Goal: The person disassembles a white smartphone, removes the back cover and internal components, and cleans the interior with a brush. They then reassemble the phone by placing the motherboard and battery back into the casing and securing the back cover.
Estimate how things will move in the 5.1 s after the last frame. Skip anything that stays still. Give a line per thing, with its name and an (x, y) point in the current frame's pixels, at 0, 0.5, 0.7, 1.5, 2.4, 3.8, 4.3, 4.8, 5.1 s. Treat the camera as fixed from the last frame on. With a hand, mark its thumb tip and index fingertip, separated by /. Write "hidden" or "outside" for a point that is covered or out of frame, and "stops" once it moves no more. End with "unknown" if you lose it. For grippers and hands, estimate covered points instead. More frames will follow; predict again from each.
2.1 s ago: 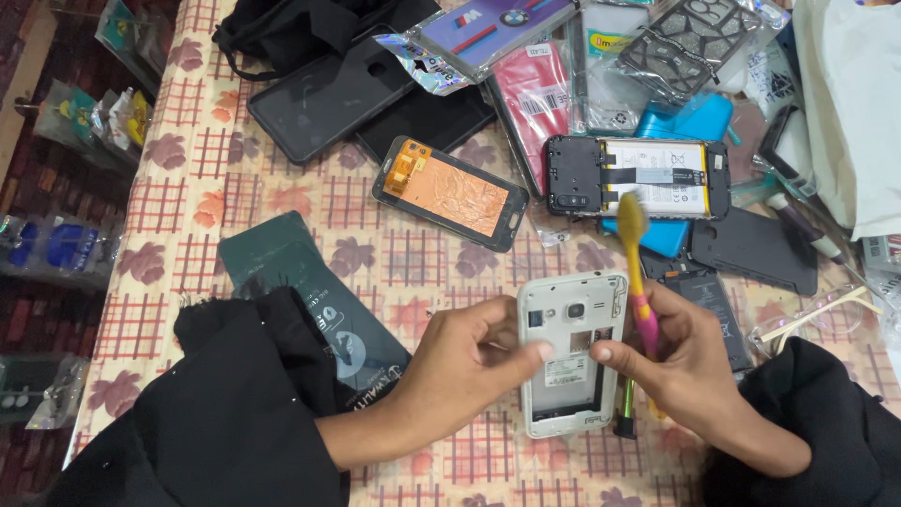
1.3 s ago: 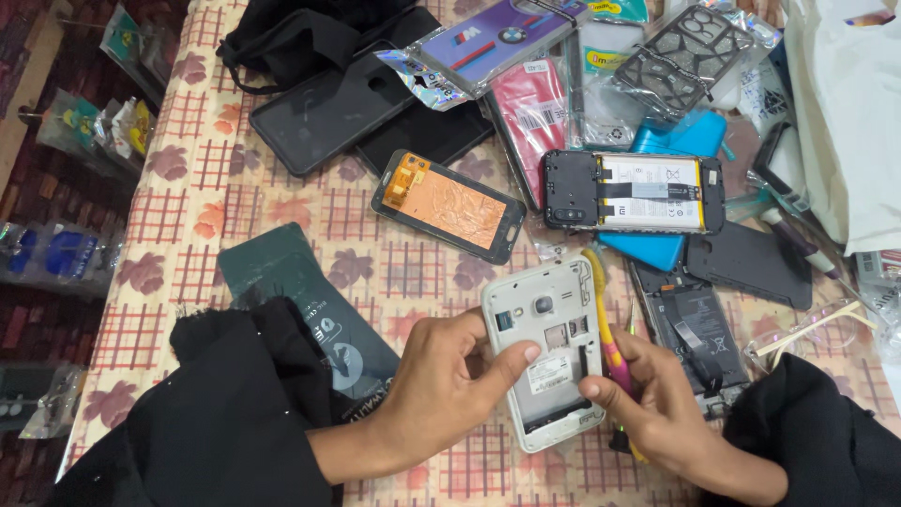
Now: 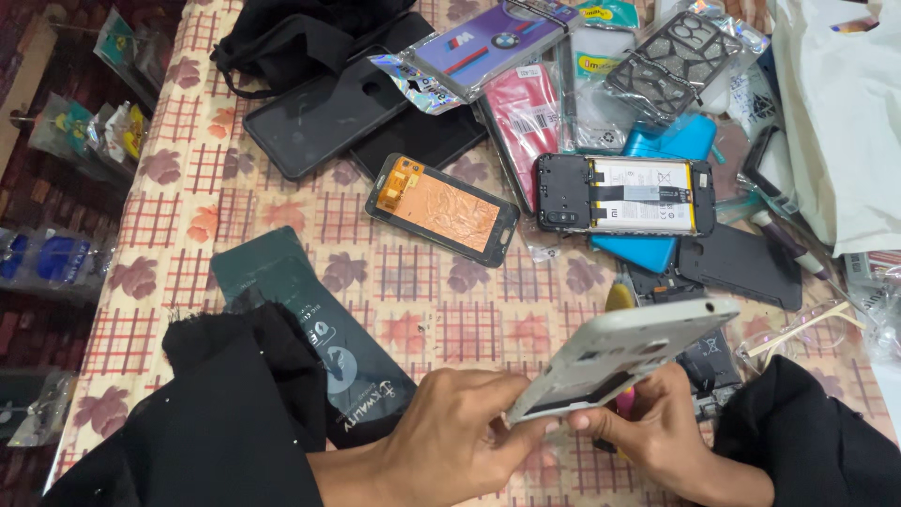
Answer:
white smartphone body: (612, 359) (576, 280) (587, 315) (626, 298) (580, 284) (560, 332) (549, 333) stops
copper-backed phone display: (442, 210) (442, 210) (442, 210) (442, 210) (443, 194) (499, 326) stops
yellow and pink toothbrush: (625, 387) (632, 350) (622, 373) (640, 358) (623, 345) (614, 353) (607, 347) stops
left hand: (546, 429)/(537, 413) (540, 373)/(539, 340) (524, 405)/(518, 378) (410, 207)/(399, 196) (386, 188)/(379, 170) (489, 297)/(501, 282) (486, 295)/(499, 280) (495, 305)/(507, 285) (495, 305)/(503, 241)
right hand: (577, 419)/(575, 401) (592, 377)/(581, 347) (574, 404)/(581, 383) (610, 358)/(603, 349) (590, 340)/(582, 324) (585, 363)/(600, 301) (578, 362)/(591, 302) (561, 366)/(581, 304) (563, 368)/(586, 301)

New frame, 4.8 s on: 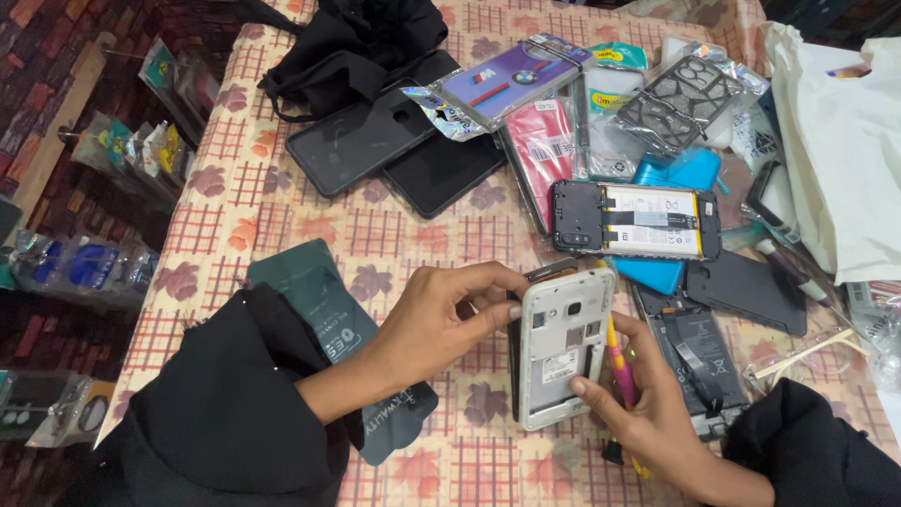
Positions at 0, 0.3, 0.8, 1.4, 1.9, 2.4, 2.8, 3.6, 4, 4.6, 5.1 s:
white smartphone body: (563, 348) (567, 348) (563, 343) (570, 339) (566, 336) (556, 347) (558, 337) (594, 342) (591, 402) (585, 416) (587, 432)
copper-backed phone display: (518, 335) (517, 336) (516, 341) (529, 298) hidden hidden hidden hidden hidden hidden hidden
yellow and pink toothbrush: (618, 363) (620, 362) (625, 362) (638, 357) (628, 356) (611, 362) (618, 366) (649, 351) (660, 348) (658, 367) (652, 399)
left hand: (516, 311)/(527, 294) (516, 311)/(525, 253) (511, 308)/(525, 279) (518, 316)/(534, 284) (524, 337)/(533, 284) (522, 328)/(523, 296) (528, 336)/(518, 338) (532, 409)/(533, 391) (557, 390)/(564, 352) (552, 386)/(561, 359) (557, 410)/(554, 385)
right hand: (576, 381)/(595, 322) (578, 383)/(600, 319) (576, 379)/(589, 341) (581, 361)/(605, 325) (582, 360)/(590, 319) (579, 375)/(579, 360) (584, 384)/(581, 348) (637, 370)/(618, 328) (621, 373)/(621, 353) (601, 405)/(608, 378) (596, 434)/(610, 390)

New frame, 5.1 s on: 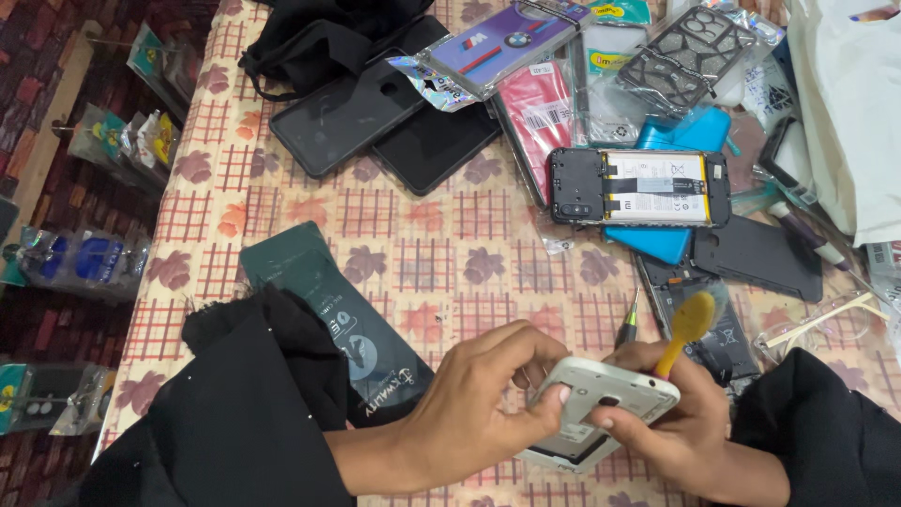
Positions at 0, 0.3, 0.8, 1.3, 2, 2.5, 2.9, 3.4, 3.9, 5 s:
white smartphone body: (594, 411) (589, 415) (569, 396) (552, 407) (534, 412) (570, 385) (557, 368) (548, 365) stops
yellow and pink toothbrush: (662, 373) (651, 374) (646, 348) (619, 350) (614, 331) (761, 221) (775, 255) stops
green and black screwdriver: (628, 332) (628, 332) (628, 332) (628, 332) (628, 332) (628, 332) (628, 332) (628, 332) (628, 332) (690, 380)
left hand: (562, 396)/(558, 370) (558, 397)/(545, 375) (552, 349)/(551, 340) (544, 333)/(537, 343) (534, 330)/(514, 346) (526, 348)/(533, 289) (516, 327)/(499, 260) (471, 302)/(479, 277) (432, 311)/(434, 309) (557, 401)/(554, 394)
right hand: (604, 413)/(618, 368) (600, 424)/(609, 371) (604, 364)/(602, 341) (608, 355)/(583, 333) (588, 342)/(600, 291) (750, 232)/(764, 189) (773, 225)/(799, 184) (674, 426)/(635, 403) (672, 407)/(638, 386) (645, 403)/(725, 369)

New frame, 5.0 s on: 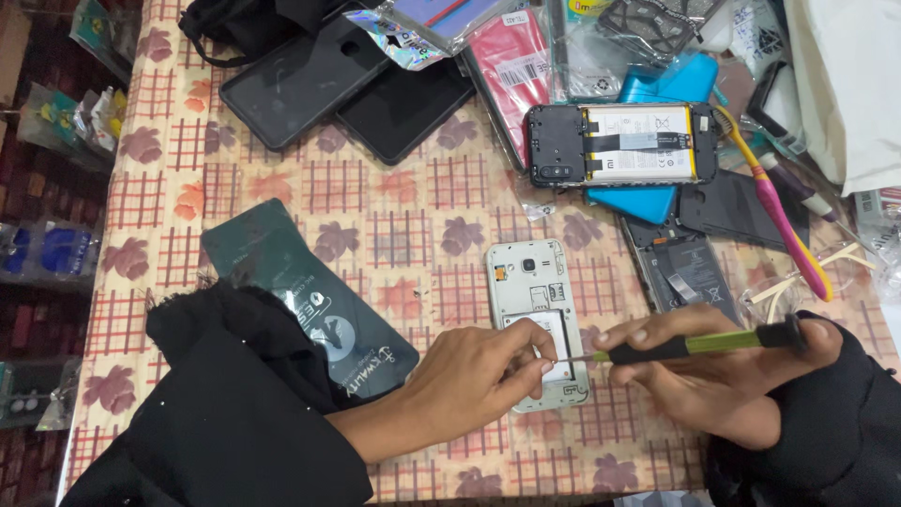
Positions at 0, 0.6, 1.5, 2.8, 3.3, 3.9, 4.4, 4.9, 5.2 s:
green and black screwdriver: (683, 346) (679, 381) (641, 419) (605, 442) (601, 432) (611, 451) (642, 447) (629, 443) (620, 437)
left hand: (544, 365)/(541, 357) (537, 373)/(538, 357) (530, 339)/(533, 306) (524, 334)/(531, 307) (529, 339)/(534, 307) (423, 260)/(427, 254) (382, 283)/(395, 282) (396, 288)/(400, 288) (398, 291)/(402, 289)
right hand: (633, 363)/(719, 330) (615, 388)/(624, 363) (728, 422)/(606, 421) (661, 473)/(578, 424) (668, 443)/(571, 413) (679, 448)/(592, 426) (618, 452)/(594, 417) (648, 456)/(581, 431) (681, 457)/(585, 426)

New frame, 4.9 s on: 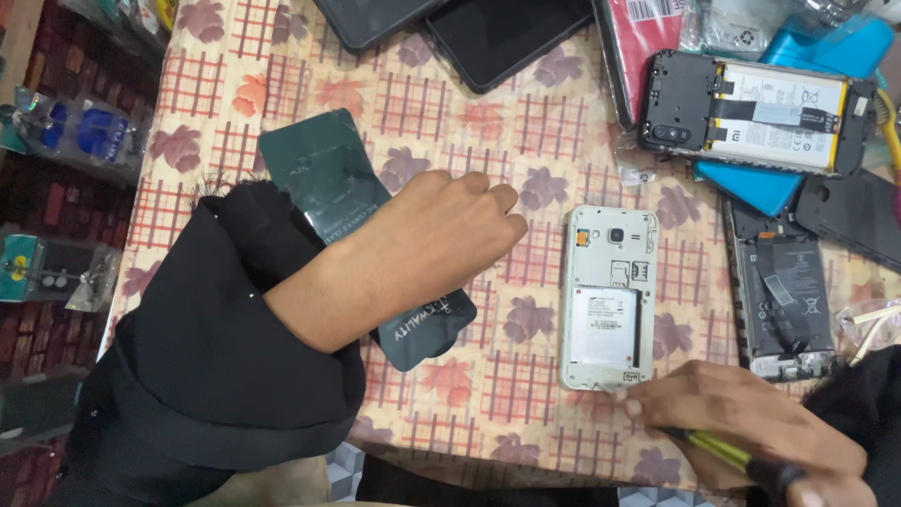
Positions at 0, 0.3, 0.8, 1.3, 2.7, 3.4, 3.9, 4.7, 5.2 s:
green and black screwdriver: (704, 442) (704, 438) (686, 463) (703, 438) (695, 431) (755, 434) (729, 449) (739, 458) (718, 456)
left hand: (476, 230)/(481, 231) (476, 233)/(481, 232) (536, 269)/(562, 255) (568, 347)/(585, 338) (586, 361)/(596, 338) (590, 371)/(598, 349) (591, 378)/(602, 344) (587, 355)/(611, 332) (586, 351)/(609, 326)
right hand: (734, 465)/(641, 414) (784, 479)/(657, 414) (670, 469)/(637, 405) (784, 469)/(660, 413) (690, 460)/(634, 390) (691, 432)/(717, 396) (690, 446)/(687, 407) (692, 454)/(690, 425) (694, 461)/(669, 433)

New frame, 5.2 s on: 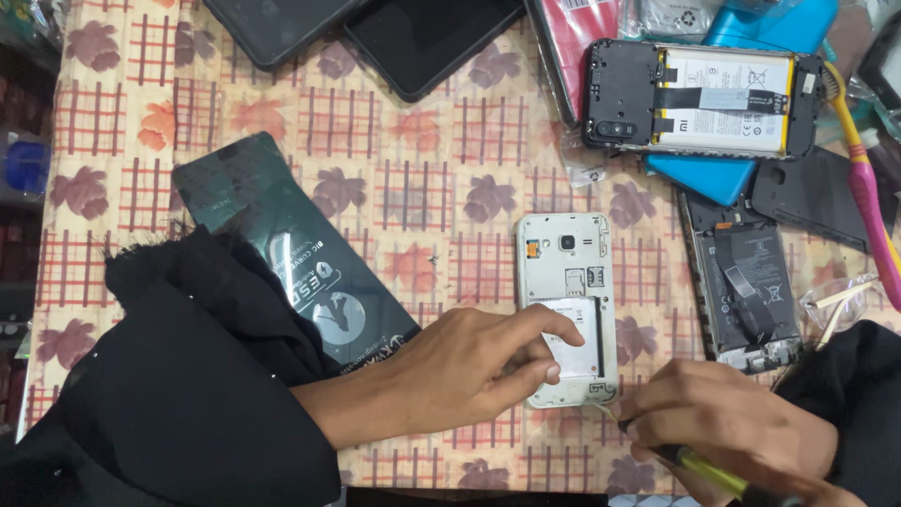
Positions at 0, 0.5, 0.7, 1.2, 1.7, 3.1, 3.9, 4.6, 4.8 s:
green and black screwdriver: (687, 459) (680, 467) (637, 466) (661, 457) (663, 463) stops
left hand: (547, 371)/(569, 340) (504, 282)/(515, 270) (473, 239)/(485, 224) (435, 261)/(445, 250) (404, 266)/(429, 246) (514, 327)/(521, 297) (513, 333)/(520, 304) (516, 338)/(524, 310) (517, 339)/(525, 310)
right hand: (665, 465)/(639, 438) (684, 472)/(633, 437) (662, 492)/(635, 461) (649, 462)/(640, 442) (648, 465)/(645, 429) (666, 477)/(649, 433) (648, 454)/(632, 410) (647, 460)/(626, 426) (654, 464)/(639, 433)

